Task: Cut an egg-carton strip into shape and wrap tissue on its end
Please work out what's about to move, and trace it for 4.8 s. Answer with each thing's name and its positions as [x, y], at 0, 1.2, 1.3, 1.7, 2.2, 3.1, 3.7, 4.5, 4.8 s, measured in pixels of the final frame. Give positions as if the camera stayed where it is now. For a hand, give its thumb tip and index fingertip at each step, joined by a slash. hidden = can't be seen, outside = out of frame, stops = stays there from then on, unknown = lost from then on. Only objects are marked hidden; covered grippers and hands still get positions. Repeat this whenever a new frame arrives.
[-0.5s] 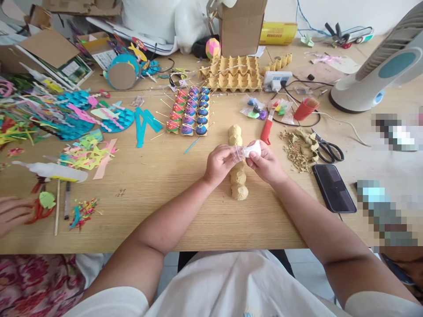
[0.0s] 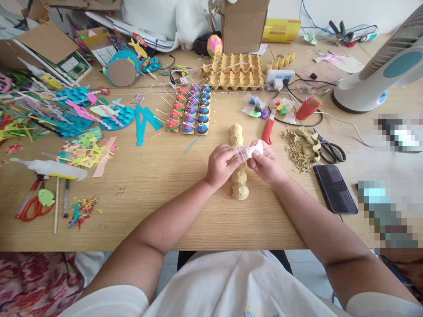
small white tissue-like piece: hidden hidden hidden hidden hidden hidden [227, 129] [234, 135] [238, 138]
left hand: [246, 156]/[246, 149] [244, 153]/[239, 151] [243, 152]/[239, 150] [241, 152]/[239, 149] [245, 155]/[244, 149] [245, 155]/[242, 155] [242, 151]/[228, 131] [245, 155]/[234, 136] [245, 155]/[237, 137]
right hand: [252, 151]/[252, 150] [250, 150]/[252, 149] [249, 150]/[251, 150] [249, 151]/[251, 149] [249, 154]/[250, 152] [254, 146]/[258, 149] [256, 144]/[257, 142] [249, 150]/[250, 145] [249, 150]/[250, 145]

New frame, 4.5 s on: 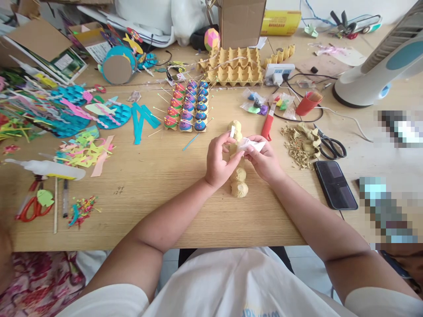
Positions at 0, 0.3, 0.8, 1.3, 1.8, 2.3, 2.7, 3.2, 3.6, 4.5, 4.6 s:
small clear plastic bag of white material: [252, 145] [252, 146] [252, 146] [251, 146] [252, 146] [251, 146] [253, 147] [254, 153] [251, 151] [251, 155] [252, 154]
right hand: [248, 147]/[248, 141] [247, 147]/[248, 141] [247, 147]/[250, 141] [247, 147]/[248, 141] [249, 146]/[250, 140] [248, 147]/[249, 141] [248, 148]/[250, 144] [243, 151]/[246, 151] [250, 145]/[250, 148] [246, 147]/[248, 152] [243, 149]/[247, 152]

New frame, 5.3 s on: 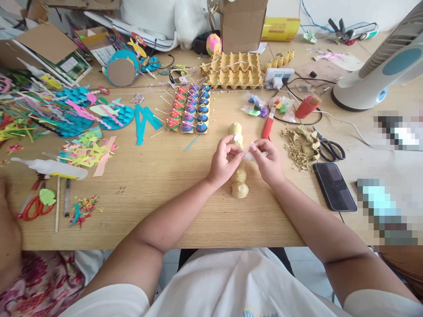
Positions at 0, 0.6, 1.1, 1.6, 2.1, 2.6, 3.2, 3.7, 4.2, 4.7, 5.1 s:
small clear plastic bag of white material: [251, 155] [248, 155] [265, 145] [285, 145] stops
small white tissue-like piece: [236, 137] [238, 140] [236, 144] [237, 145] [243, 152] stops
left hand: [244, 152]/[235, 138] [243, 152]/[237, 140] [239, 146]/[236, 145] [224, 136]/[235, 145] [236, 144]/[242, 153] [243, 149]/[244, 149] stops
right hand: [249, 146]/[251, 150] [246, 149]/[248, 153] [260, 139]/[263, 141] [276, 134]/[275, 130] [244, 154]/[245, 154] [248, 147]/[249, 145] [246, 151]/[246, 151] stops

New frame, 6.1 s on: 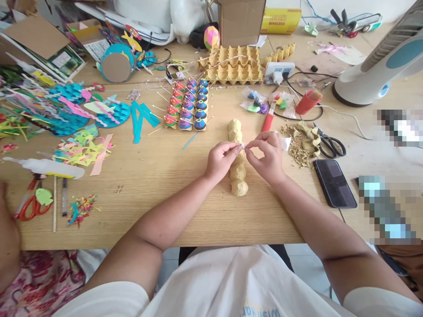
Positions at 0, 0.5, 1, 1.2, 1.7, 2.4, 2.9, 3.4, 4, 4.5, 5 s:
yellow egg-carton strip: [237, 159] [237, 159] [237, 159] [237, 159] [237, 159] [237, 159] [237, 159] [237, 159] [237, 159] [237, 156] [244, 138]
small white tissue-like piece: [243, 146] [242, 146] [239, 143] [239, 143] [238, 142] [238, 141] [237, 142] [242, 147] [240, 145] [233, 142] [237, 145]
left hand: [243, 146]/[243, 146] [244, 146]/[242, 146] [239, 142]/[238, 142] [239, 142]/[237, 142] [238, 141]/[237, 141] [236, 140]/[236, 141] [232, 135]/[235, 143] [241, 144]/[242, 147] [238, 143]/[238, 143] [231, 136]/[231, 138] [236, 139]/[236, 142]
right hand: [246, 147]/[245, 148] [246, 148]/[246, 149] [250, 143]/[248, 144] [251, 143]/[249, 146] [250, 143]/[249, 144] [282, 124]/[283, 136] [284, 125]/[283, 133] [243, 148]/[245, 152] [244, 148]/[247, 151] [238, 172]/[234, 165] [243, 149]/[242, 144]

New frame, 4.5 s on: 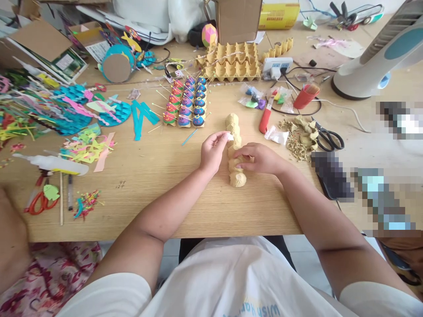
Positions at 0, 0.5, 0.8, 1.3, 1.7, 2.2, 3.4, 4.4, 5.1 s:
yellow egg-carton strip: [235, 151] [241, 133] [238, 131] [238, 130] [242, 128] stops
small white tissue-like piece: [230, 137] [234, 139] [236, 140] [235, 138] [237, 139] [239, 140] [242, 145] stops
left hand: [228, 131]/[228, 133] [233, 133]/[234, 137] [236, 136]/[236, 138] [233, 133]/[233, 133] [235, 134]/[235, 135] [239, 137]/[237, 138] [247, 148]/[244, 141] [240, 141]/[239, 148] [241, 142]/[238, 151]
right hand: [236, 166]/[232, 160] [240, 143]/[239, 139] [239, 140]/[242, 135] [240, 138]/[241, 134] [244, 140]/[243, 137] [250, 137]/[246, 136] [243, 140]/[245, 147] stops

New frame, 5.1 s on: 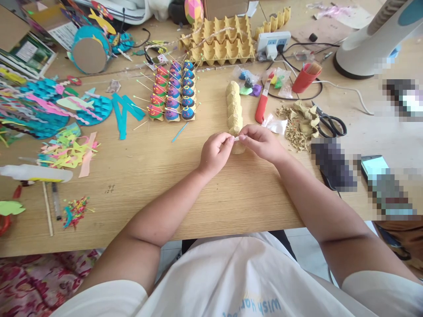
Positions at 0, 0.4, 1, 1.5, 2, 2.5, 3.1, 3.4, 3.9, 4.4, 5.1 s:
yellow egg-carton strip: [235, 117] [235, 117] [235, 117] [235, 117] [234, 114] [235, 111] [232, 112] [233, 112] [232, 111] [232, 109] [232, 107]
small white tissue-like piece: [237, 138] [236, 136] [238, 142] [239, 144] [237, 136] [237, 131] [235, 131] [236, 131] [236, 130] [236, 134] [236, 133]
left hand: [236, 136]/[233, 145] [237, 136]/[236, 135] [234, 140]/[234, 145] [234, 143]/[228, 142] [233, 137]/[225, 130] [231, 129]/[226, 128] [230, 127]/[226, 128] [232, 129]/[230, 129] [232, 129]/[232, 125] [231, 129]/[231, 128] [234, 132]/[229, 128]
right hand: [237, 136]/[239, 141] [237, 138]/[238, 140] [235, 142]/[246, 146] [239, 144]/[248, 145] [233, 136]/[244, 135] [238, 127]/[247, 130] [238, 127]/[244, 131] [239, 129]/[247, 133] [240, 125]/[248, 132] [239, 132]/[247, 133] [240, 132]/[247, 134]

